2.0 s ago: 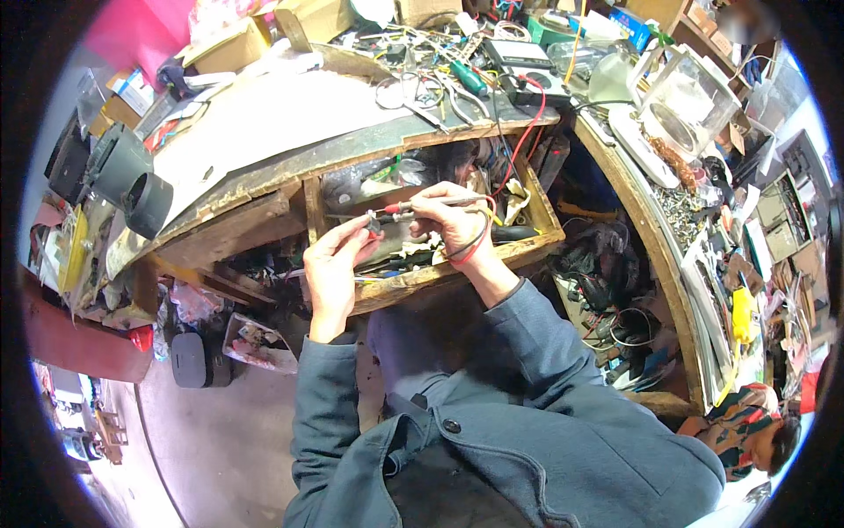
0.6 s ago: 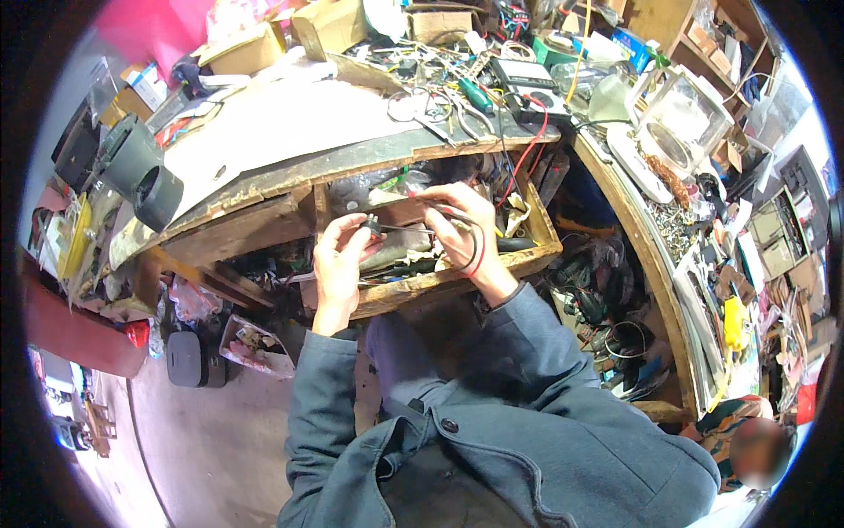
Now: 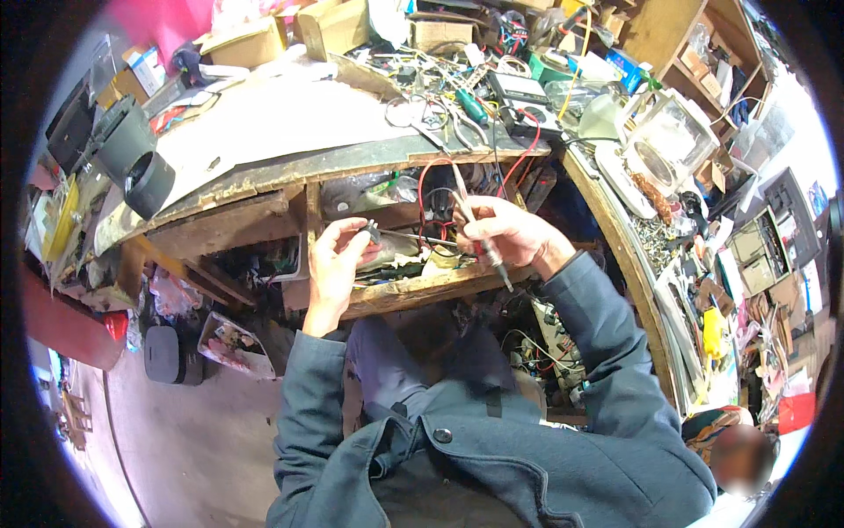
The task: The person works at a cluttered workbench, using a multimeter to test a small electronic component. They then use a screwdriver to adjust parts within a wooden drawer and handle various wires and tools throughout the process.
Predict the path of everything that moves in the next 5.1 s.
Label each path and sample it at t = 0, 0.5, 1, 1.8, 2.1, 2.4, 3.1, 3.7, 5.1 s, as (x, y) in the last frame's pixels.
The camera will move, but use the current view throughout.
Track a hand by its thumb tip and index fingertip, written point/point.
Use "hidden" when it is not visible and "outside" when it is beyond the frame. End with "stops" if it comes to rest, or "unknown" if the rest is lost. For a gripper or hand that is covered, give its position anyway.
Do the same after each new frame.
small black and red rocker switch: (371, 234) (349, 218) (338, 215) (352, 217) (350, 221) (343, 216) (331, 218) (336, 214) (352, 222)
multimeter probe with red lead: (466, 206) (445, 192) (384, 223) (399, 195) (418, 175) (387, 206) (369, 264) (382, 208) (396, 207)
multimeter probe with black lead: (493, 257) (395, 193) (388, 256) (405, 230) (433, 244) (395, 234) (392, 237) (388, 233) (395, 226)
left hand: (365, 234)/(366, 222) (347, 227)/(341, 209) (333, 225)/(328, 209) (349, 224)/(345, 207) (348, 227)/(343, 209) (340, 224)/(332, 206) (329, 223)/(321, 207) (335, 225)/(330, 206) (343, 228)/(346, 214)
right hand: (466, 229)/(469, 224) (404, 198)/(404, 184) (371, 254)/(380, 240) (400, 219)/(399, 216) (441, 176)/(431, 164) (396, 225)/(385, 204) (395, 247)/(378, 232) (391, 221)/(386, 207) (391, 207)/(387, 203)

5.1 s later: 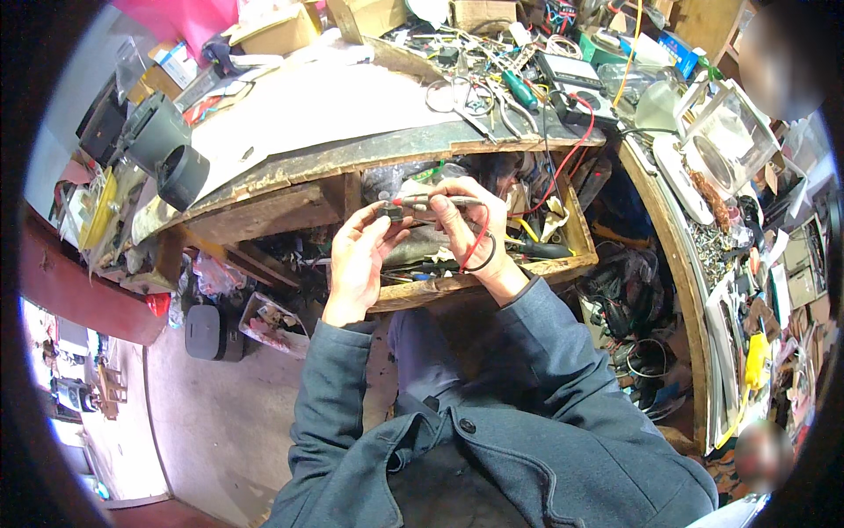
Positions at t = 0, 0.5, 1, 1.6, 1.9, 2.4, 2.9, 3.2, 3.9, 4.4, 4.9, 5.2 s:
small black and red rocker switch: (393, 213) (398, 215) (390, 217) (394, 218) (395, 219) (392, 228) (395, 223) (393, 219) (387, 220) (387, 221) (380, 217) (369, 217)
left hand: (383, 219)/(388, 204) (387, 222)/(389, 205) (394, 231)/(388, 201) (399, 231)/(391, 204) (403, 235)/(385, 201) (399, 237)/(389, 212) (399, 230)/(388, 210) (395, 229)/(383, 213) (389, 230)/(379, 211) (389, 230)/(377, 211) (387, 230)/(374, 207) (379, 226)/(364, 203)
right hand: (433, 201)/(429, 195) (437, 190)/(435, 192) (442, 181)/(438, 187) (449, 177)/(445, 186) unknown

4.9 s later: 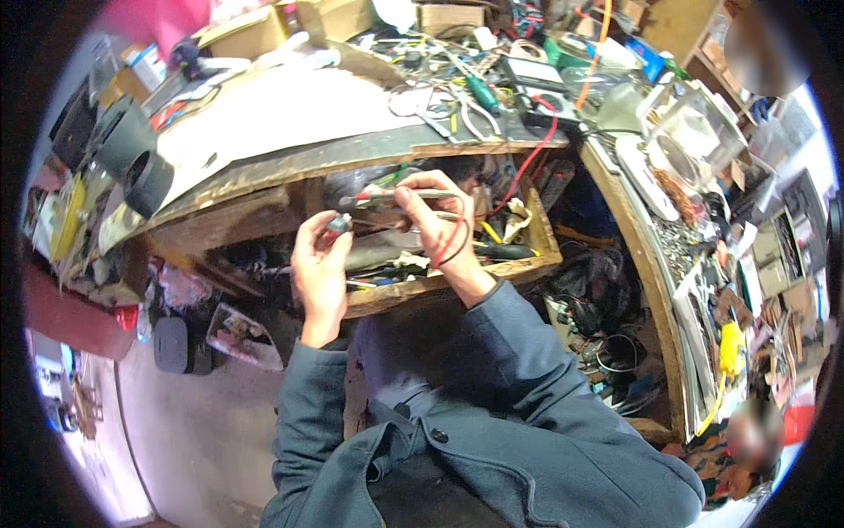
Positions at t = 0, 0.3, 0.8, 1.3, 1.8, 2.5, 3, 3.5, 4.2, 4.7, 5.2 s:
multimeter probe with red lead: (398, 194) (388, 201) (391, 210) (394, 213) (393, 211) (392, 213) (386, 212) (396, 208) (398, 208) (397, 203) (389, 206)
right hand: (398, 193)/(396, 190) (389, 205)/(385, 194) (385, 208)/(383, 207) (384, 210)/(383, 208) (380, 211)/(379, 209) (378, 211)/(376, 212) (378, 208)/(377, 210) (389, 199)/(386, 207) (385, 202)/(382, 206) (388, 201)/(383, 197) (376, 210)/(374, 208)

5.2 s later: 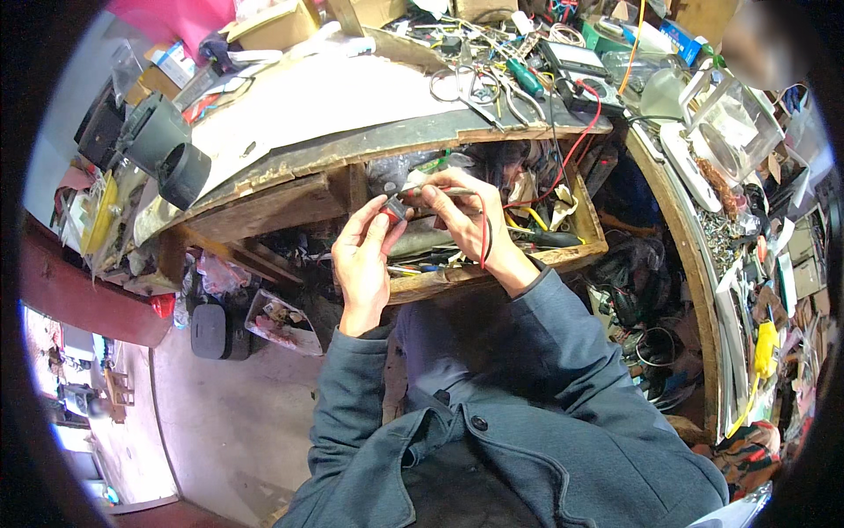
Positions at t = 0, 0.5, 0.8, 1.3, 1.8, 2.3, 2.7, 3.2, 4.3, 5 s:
small black and red rocker switch: (394, 209) (390, 214) (391, 211) (392, 213) (376, 211) (379, 209) (379, 208) (379, 208) (373, 211) (383, 212)
multimeter probe with red lead: (438, 191) (425, 218) (429, 214) (433, 213) (448, 187) (444, 198) stops
left hand: (380, 216)/(381, 198) (377, 221)/(377, 206) (393, 226)/(382, 200) (399, 229)/(387, 201) (386, 220)/(373, 200) (383, 219)/(372, 196) (383, 219)/(372, 195) (382, 218)/(371, 196) (376, 223)/(365, 199) (387, 223)/(374, 197)
right hand: (426, 195)/(423, 193) (405, 229)/(412, 213) (409, 221)/(413, 208) (407, 222)/(415, 213) (434, 191)/(431, 181) (432, 199)/(430, 194) (429, 199)/(427, 195) (428, 198)/(427, 200) stops

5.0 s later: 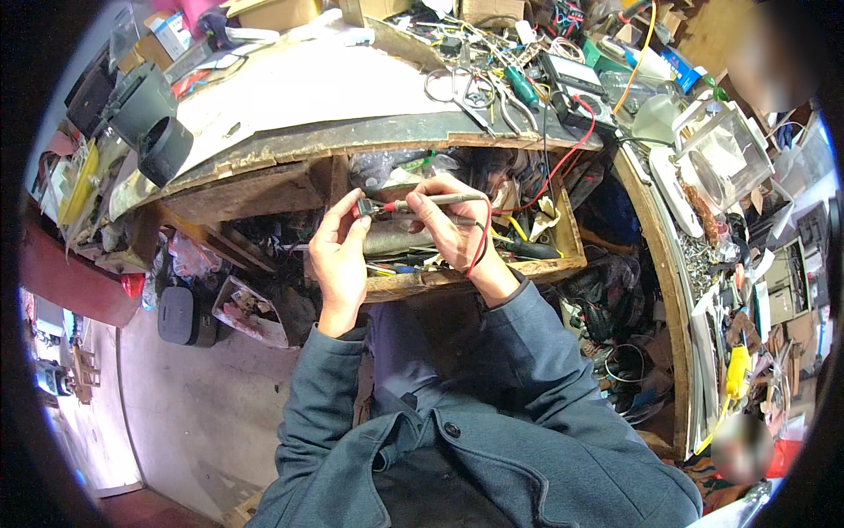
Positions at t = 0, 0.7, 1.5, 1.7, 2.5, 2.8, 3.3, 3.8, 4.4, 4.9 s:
left hand: (367, 219)/(357, 191) (365, 219)/(355, 192) (361, 217)/(347, 203) (366, 216)/(351, 204) (362, 217)/(354, 203) (358, 218)/(344, 206) stops

